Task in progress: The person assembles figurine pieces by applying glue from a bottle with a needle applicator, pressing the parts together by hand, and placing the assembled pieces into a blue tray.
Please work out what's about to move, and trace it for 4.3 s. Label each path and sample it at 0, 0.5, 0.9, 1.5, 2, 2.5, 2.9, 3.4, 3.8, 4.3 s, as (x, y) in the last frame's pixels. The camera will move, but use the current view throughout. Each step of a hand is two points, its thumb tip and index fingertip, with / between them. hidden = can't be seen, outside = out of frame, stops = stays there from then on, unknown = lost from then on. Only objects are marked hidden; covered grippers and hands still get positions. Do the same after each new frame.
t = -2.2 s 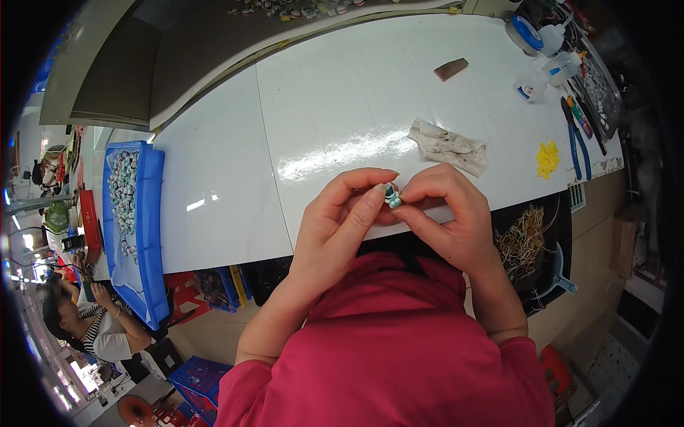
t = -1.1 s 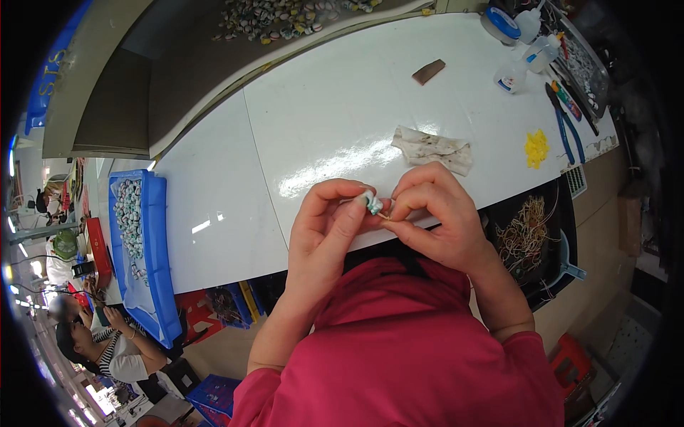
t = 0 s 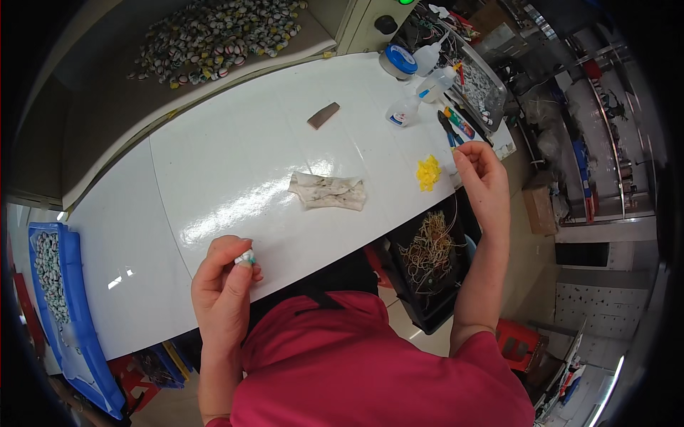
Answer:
white and teal figurine: (247, 258) (252, 258) (258, 261) (239, 273) (248, 279) (254, 286) (254, 287) (256, 283) stops
glue bottle with blue needle tip: (403, 112) (403, 112) (403, 112) (373, 188) (336, 269) (334, 274) (335, 274) (334, 270) stops
small yellow piece: (454, 148) (428, 163) hidden hidden hidden hidden hidden hidden hidden hidden
left hand: (244, 263)/(247, 245) (250, 263)/(253, 241) (252, 271)/(257, 245) (240, 286)/(239, 262) (254, 289)/(239, 273) (266, 291)/(247, 279) (268, 286)/(249, 281) (269, 284)/(251, 278) stops
right hand: (456, 154)/(457, 152) (432, 167)/(436, 165) (425, 129)/(426, 116) (349, 205)/(354, 176) (323, 310)/(335, 253) (319, 308)/(333, 262) (321, 303)/(332, 265) (321, 298)/(330, 263) stops

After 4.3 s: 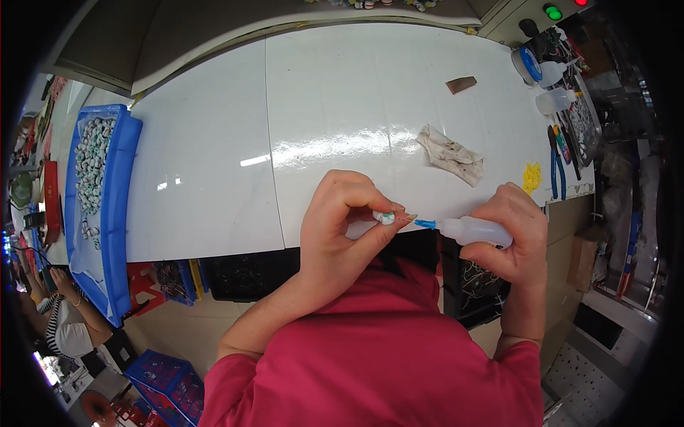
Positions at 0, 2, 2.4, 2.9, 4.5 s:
white and teal figurine: (384, 217) (417, 208) (429, 190) (427, 187) (413, 215)
glue bottle with blue needle tip: (474, 232) (519, 113) stops
left hand: (398, 222)/(386, 207) (416, 214)/(418, 194) (414, 206)/(430, 176) (413, 200)/(426, 178) (390, 236)/(401, 214)
right hand: (453, 255)/(477, 221) (426, 220)/(442, 205) (432, 201)/(449, 190) (433, 195)/(446, 188) (422, 219)/(428, 213)

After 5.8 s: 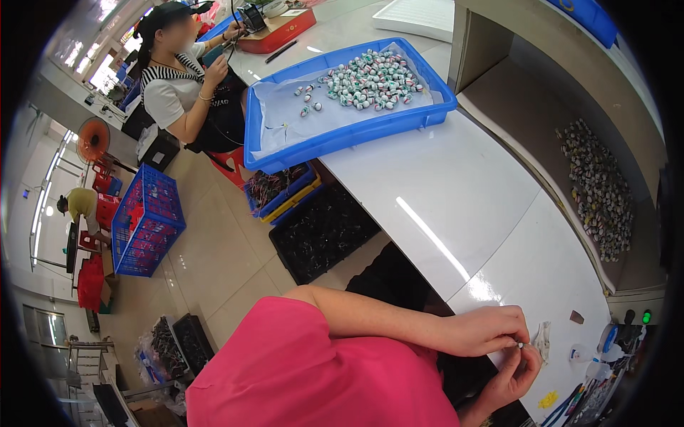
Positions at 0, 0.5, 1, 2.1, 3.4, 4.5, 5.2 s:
white and teal figurine: (520, 345) (519, 346) (520, 343) (521, 333) (515, 326) hidden hidden
left hand: (509, 346)/(518, 342) (509, 345)/(520, 342) (510, 341)/(521, 339) (510, 332)/(524, 327) unknown

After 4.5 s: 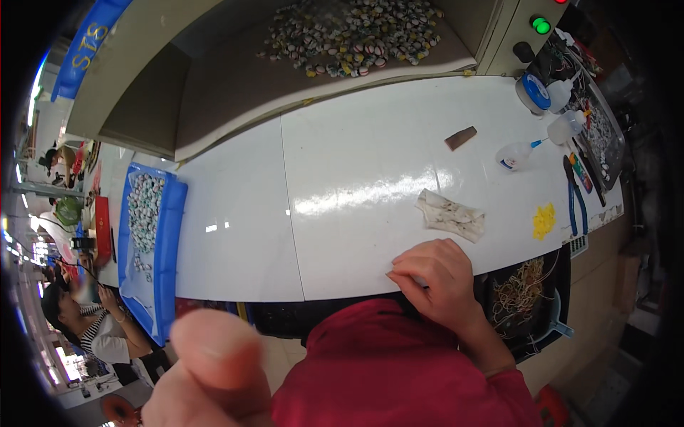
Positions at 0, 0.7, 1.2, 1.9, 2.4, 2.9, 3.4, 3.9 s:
white figurine with red stripe: hidden hidden (374, 233) (385, 272) (384, 276) (391, 272) (401, 268) (380, 269)
small yellow piece: hidden hidden hidden (391, 277) hidden hidden hidden (559, 214)
left hand: (268, 290)/(253, 244) (321, 82)/(320, 75) (371, 252)/(375, 210) (373, 277)/(381, 255) (384, 285)/(382, 262) (388, 285)/(393, 260) (394, 284)/(400, 255) (370, 270)/(381, 246)
right hand: (395, 272)/(403, 269) (387, 273)/(394, 272) (400, 278)/(408, 269) (399, 283)/(402, 273) (398, 286)/(402, 277) (405, 277)/(407, 274) (413, 275)/(417, 269) (564, 228)/(566, 220)

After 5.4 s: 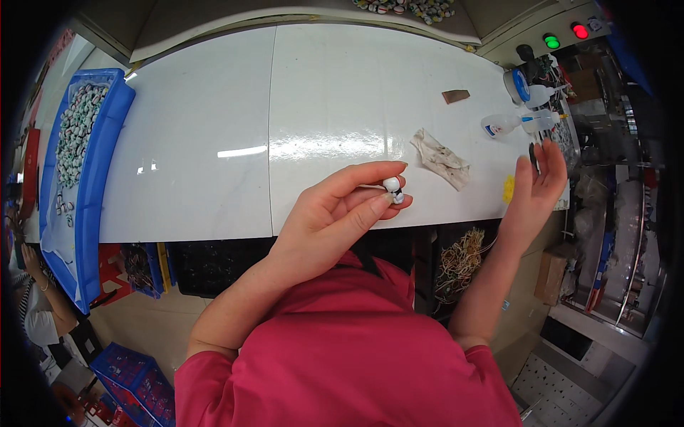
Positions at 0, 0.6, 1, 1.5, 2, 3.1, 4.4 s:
glue bottle with blue needle tip: (499, 125) (517, 158) (472, 230) (453, 228) (452, 229) (490, 136) (493, 130)
right hand: (518, 156)/(551, 144) (494, 160)/(503, 143) (442, 254)/(465, 221) (427, 246)/(446, 219) (427, 246)/(447, 221) (484, 144)/(492, 128) (420, 200)/(424, 186)

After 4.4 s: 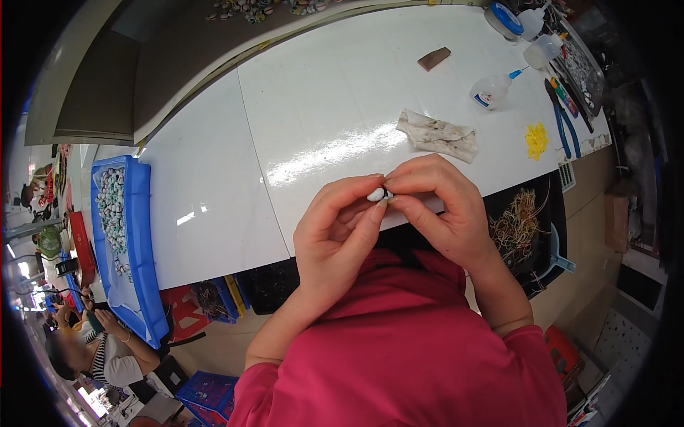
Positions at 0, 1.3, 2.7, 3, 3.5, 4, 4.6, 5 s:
white figurine with red stripe: (379, 195) (394, 155) (380, 181) (379, 181) (382, 178) (373, 194) (382, 191) (400, 176)
left hand: (376, 214)/(374, 180) (388, 185)/(386, 154) (375, 213)/(373, 185) (374, 214)/(371, 185) (373, 216)/(370, 187) (380, 213)/(376, 186) (389, 212)/(385, 185) (396, 210)/(390, 184)
right hand: (400, 201)/(396, 186) (410, 165)/(405, 148) (398, 187)/(395, 175) (399, 187)/(396, 173) (405, 180)/(401, 167) unknown

